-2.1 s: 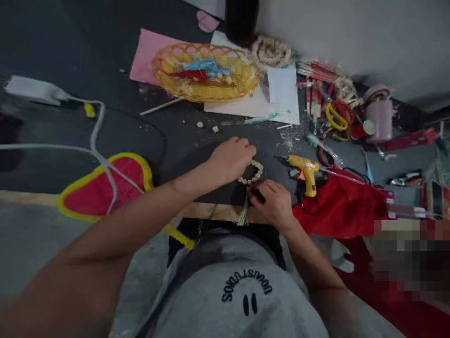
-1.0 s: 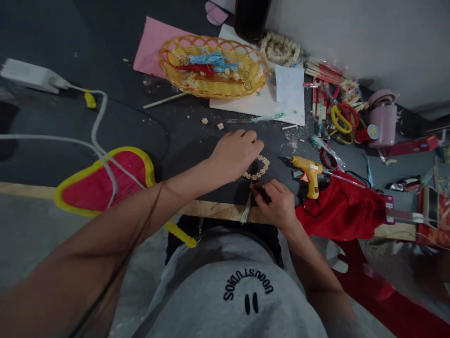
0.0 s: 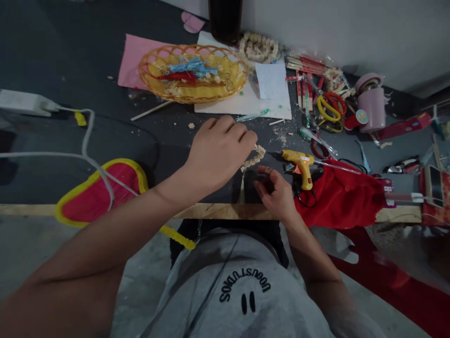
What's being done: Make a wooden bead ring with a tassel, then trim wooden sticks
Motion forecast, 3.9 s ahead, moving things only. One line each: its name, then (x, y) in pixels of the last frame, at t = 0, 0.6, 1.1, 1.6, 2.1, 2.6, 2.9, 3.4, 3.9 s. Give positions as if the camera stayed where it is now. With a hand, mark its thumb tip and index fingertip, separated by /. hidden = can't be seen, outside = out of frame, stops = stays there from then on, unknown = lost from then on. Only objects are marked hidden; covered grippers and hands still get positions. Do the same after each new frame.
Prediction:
wooden bead ring with tassel: (252, 157) (267, 141) (274, 140) (282, 147) (287, 151) (286, 155) (289, 161) (270, 151) (267, 154)
left hand: (241, 144)/(251, 147) (258, 126)/(255, 124) (268, 123)/(267, 114) (284, 131)/(278, 120) (304, 147)/(288, 126) (283, 141)/(267, 123) (296, 148)/(277, 136) (285, 147)/(266, 139) (278, 151)/(270, 144)
right hand: (257, 182)/(257, 172) (241, 169)/(253, 157) (258, 171)/(249, 163) (259, 182)/(250, 163) (265, 187)/(256, 168) (250, 185)/(268, 157) (254, 181)/(260, 168) (253, 178)/(255, 166) (258, 178)/(255, 167)

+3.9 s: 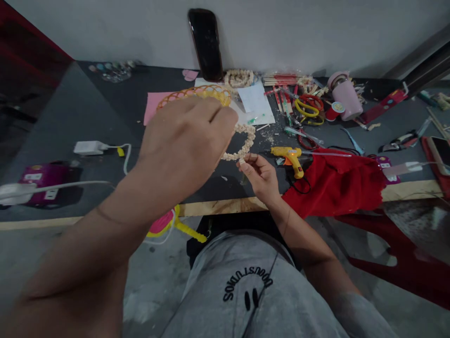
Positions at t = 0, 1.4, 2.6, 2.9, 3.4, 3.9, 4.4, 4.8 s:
wooden bead ring with tassel: (240, 143) (234, 162) stops
left hand: (234, 132)/(235, 132) (229, 154)/(230, 156) (243, 174)/(243, 177) (242, 176)/(244, 174) (238, 172)/(240, 176) (239, 171)/(242, 175) (236, 170)/(244, 149) (236, 175)/(250, 148)
right hand: (241, 165)/(241, 160) (248, 185)/(247, 186) (251, 184)/(249, 188) (250, 183)/(249, 186) (251, 183)/(251, 188) (250, 181)/(250, 185) (245, 181)/(247, 173) (247, 177)/(244, 174)

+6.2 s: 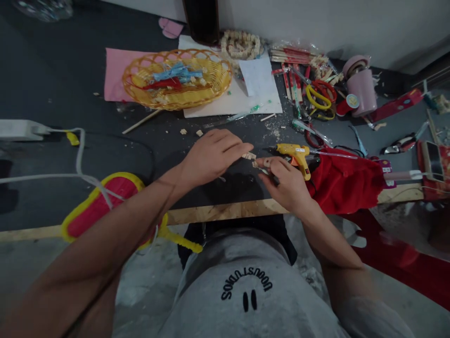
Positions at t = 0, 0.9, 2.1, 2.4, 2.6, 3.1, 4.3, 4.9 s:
wooden bead ring with tassel: (247, 157) (230, 162) (257, 128) (283, 128) (273, 119) (278, 118) (270, 93) (267, 105)
left hand: (238, 154)/(251, 149) (216, 169)/(241, 155) (258, 126)/(249, 99) (290, 117)/(274, 76) (291, 116)/(278, 68) (308, 123)/(291, 58) (264, 159)/(234, 75) (252, 158)/(238, 116)
right hand: (262, 173)/(255, 170) (257, 187)/(251, 185) (272, 194)/(264, 182) (276, 173)/(263, 138) (270, 177)/(257, 153) (259, 176)/(267, 150) (301, 95)/(298, 85) (293, 104)/(285, 95)

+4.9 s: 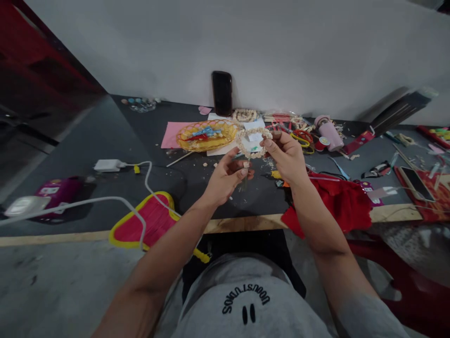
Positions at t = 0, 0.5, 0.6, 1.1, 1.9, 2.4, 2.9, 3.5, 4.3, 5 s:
wooden bead ring with tassel: (255, 143) (257, 136) (257, 136) (261, 133) (276, 111) (279, 106) (261, 150) (241, 171) stops
left hand: (249, 171)/(241, 150) (253, 170)/(247, 159) (254, 168)/(248, 162) (250, 171)/(248, 170) (240, 188)/(241, 184) (234, 160)/(233, 167) (243, 187)/(252, 167) (236, 225)/(240, 212) (243, 222)/(245, 208) (249, 228)/(252, 212)
right hand: (264, 141)/(264, 138) (270, 133)/(268, 132) (270, 134)/(268, 133) (275, 130)/(273, 127) (296, 104)/(285, 105) (298, 100)/(288, 104) (277, 144)/(272, 144) (245, 168)/(249, 168) (249, 181)/(245, 179) (241, 186)/(237, 186)

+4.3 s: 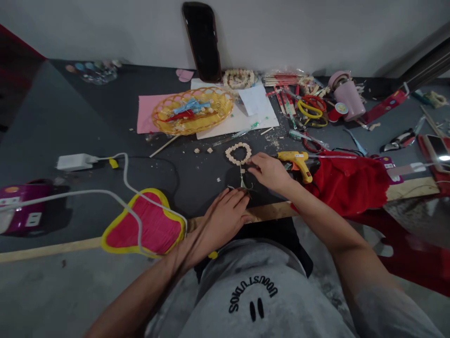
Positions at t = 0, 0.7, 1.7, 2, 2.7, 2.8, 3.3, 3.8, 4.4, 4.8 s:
left hand: (249, 215)/(249, 198) (256, 220)/(258, 202) (236, 174)/(240, 173) (236, 172)/(238, 174) (240, 173)/(239, 173) (240, 173)/(240, 174) (235, 166)/(237, 165) stops
right hand: (251, 167)/(246, 164) (242, 173)/(238, 173) (252, 172)/(247, 173) (245, 174)/(245, 176) (278, 178)/(272, 180) (272, 185)/(263, 190) (252, 197)/(247, 197) (252, 196)/(249, 196) (257, 188)/(257, 190) (257, 194)/(257, 196)

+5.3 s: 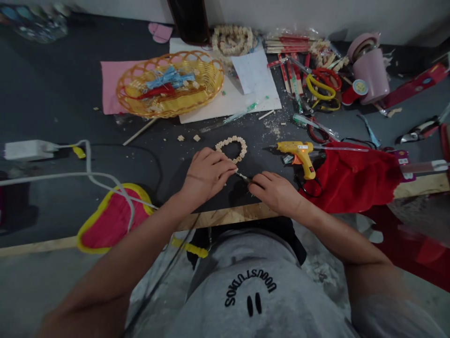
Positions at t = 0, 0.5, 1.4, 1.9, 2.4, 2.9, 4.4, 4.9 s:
left hand: (234, 168)/(234, 169) (226, 169)/(232, 172) (231, 171)/(235, 169) (228, 170)/(236, 165) (240, 209)/(251, 200) (246, 213)/(256, 205) (222, 210)/(230, 209) (237, 220)/(244, 219)
right hand: (254, 190)/(252, 191) (259, 193)/(252, 197) (248, 189)/(254, 189) (246, 228)/(256, 224) (265, 246)/(267, 242) (245, 178)/(241, 177) (247, 197)/(243, 196) (252, 217)/(248, 224)

